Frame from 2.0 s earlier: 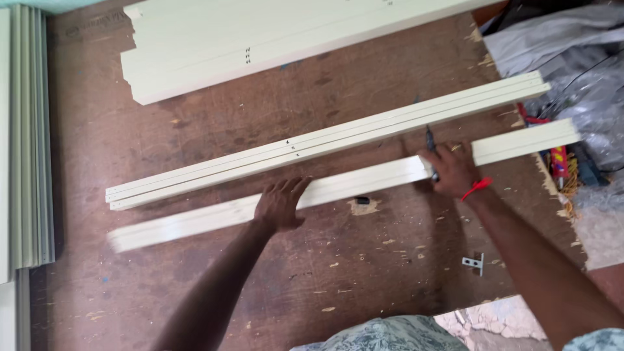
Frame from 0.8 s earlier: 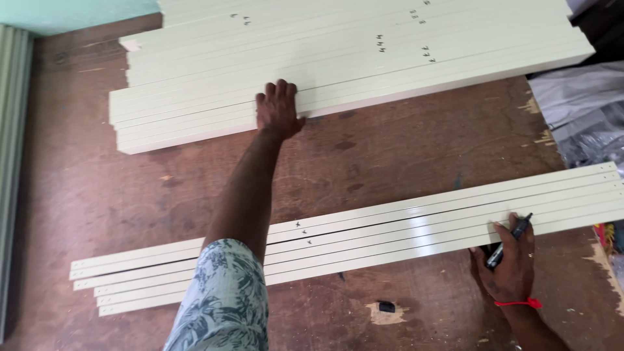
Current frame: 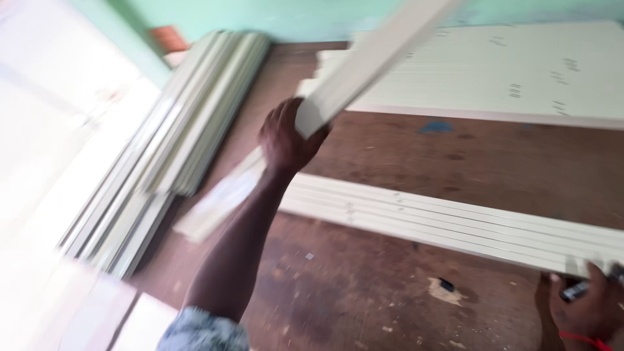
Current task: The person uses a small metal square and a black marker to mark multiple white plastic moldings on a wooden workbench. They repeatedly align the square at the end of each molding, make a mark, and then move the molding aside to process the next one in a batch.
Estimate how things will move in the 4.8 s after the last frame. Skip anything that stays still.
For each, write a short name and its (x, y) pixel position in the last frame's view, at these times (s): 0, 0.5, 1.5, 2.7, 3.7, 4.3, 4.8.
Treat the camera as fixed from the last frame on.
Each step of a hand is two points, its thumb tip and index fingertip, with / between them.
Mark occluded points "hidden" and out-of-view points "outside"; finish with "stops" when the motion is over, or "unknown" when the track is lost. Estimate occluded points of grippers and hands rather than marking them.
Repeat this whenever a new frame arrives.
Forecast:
black marker: (587, 285) (423, 299) outside outside outside outside outside
white molding marked 2: (317, 115) (264, 265) (335, 274) (327, 300) (320, 297) (316, 296) (315, 285)
white molding marked 2: (312, 109) (271, 256) (335, 266) (328, 269) stops
white molding marked 2: (307, 103) (271, 252) (339, 259) (332, 260) stops
left hand: (327, 126)/(300, 103) (278, 227)/(252, 231) (445, 336)/(451, 325) outside outside outside outside
right hand: (547, 272)/(583, 266) (407, 329)/(408, 304) outside outside outside outside outside

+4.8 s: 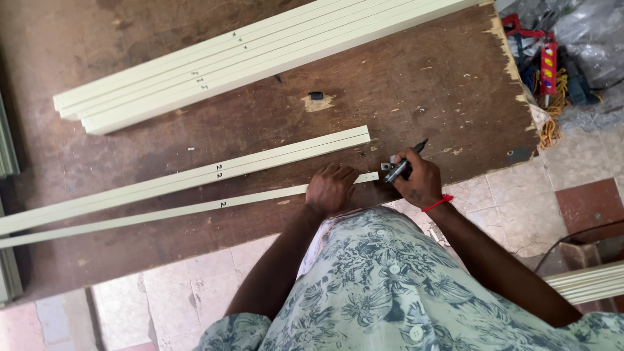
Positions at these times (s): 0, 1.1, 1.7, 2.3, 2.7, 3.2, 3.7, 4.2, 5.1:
black marker: (405, 163) (387, 143) (407, 148) (387, 149) (376, 149) (383, 150) (396, 140) (370, 133) (372, 133)
small metal square: (387, 167) (368, 150) (365, 154) (360, 156) (357, 157) (362, 156) (377, 141) (355, 137) (350, 142)
white molding marked 2: (190, 182) (191, 191) (190, 191) (190, 192) (187, 193) (187, 193) (188, 209) stops
left hand: (355, 185)/(355, 173) (356, 162)/(350, 146) (366, 162)/(361, 149) (363, 164)/(358, 148) (359, 164)/(357, 151) (364, 163)/(360, 149) (352, 148)/(349, 142) (353, 143)/(350, 134) (352, 147)/(350, 137)
right hand: (389, 171)/(398, 161) (376, 157)/(382, 143) (391, 144)/(388, 138) (373, 152)/(376, 146) (372, 157)/(369, 145) (376, 156)/(375, 141) (385, 144)/(390, 130) (364, 139)/(363, 124) (367, 142)/(365, 131)

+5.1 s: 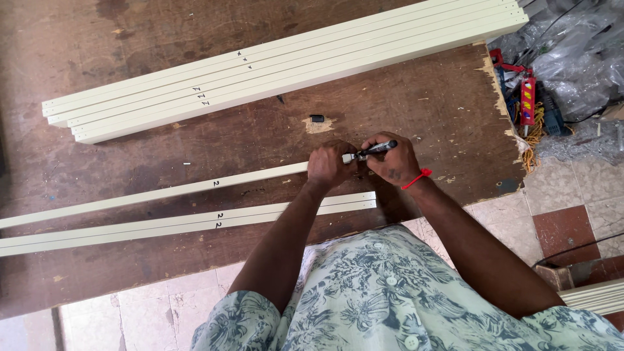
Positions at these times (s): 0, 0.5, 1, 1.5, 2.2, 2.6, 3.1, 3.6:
black marker: (375, 149) (378, 149) (393, 151) (384, 158) (391, 154) (373, 160) (368, 156) (374, 163)
small metal square: (352, 157) (358, 154) (376, 152) (370, 161) (359, 162) stops
left hand: (354, 161)/(353, 152) (357, 158)/(354, 148) (341, 175)/(339, 151) (341, 169)/(345, 156) (365, 170)/(363, 150) (355, 169)/(361, 148) (357, 173)/(359, 151) (353, 172)/(354, 157)
right hand: (370, 157)/(368, 147) (369, 148)/(371, 138) (384, 156)/(388, 144) (378, 165)/(378, 151) (374, 155)/(375, 152) (366, 165)/(367, 155) (360, 164)/(364, 156) (375, 173)/(372, 158)

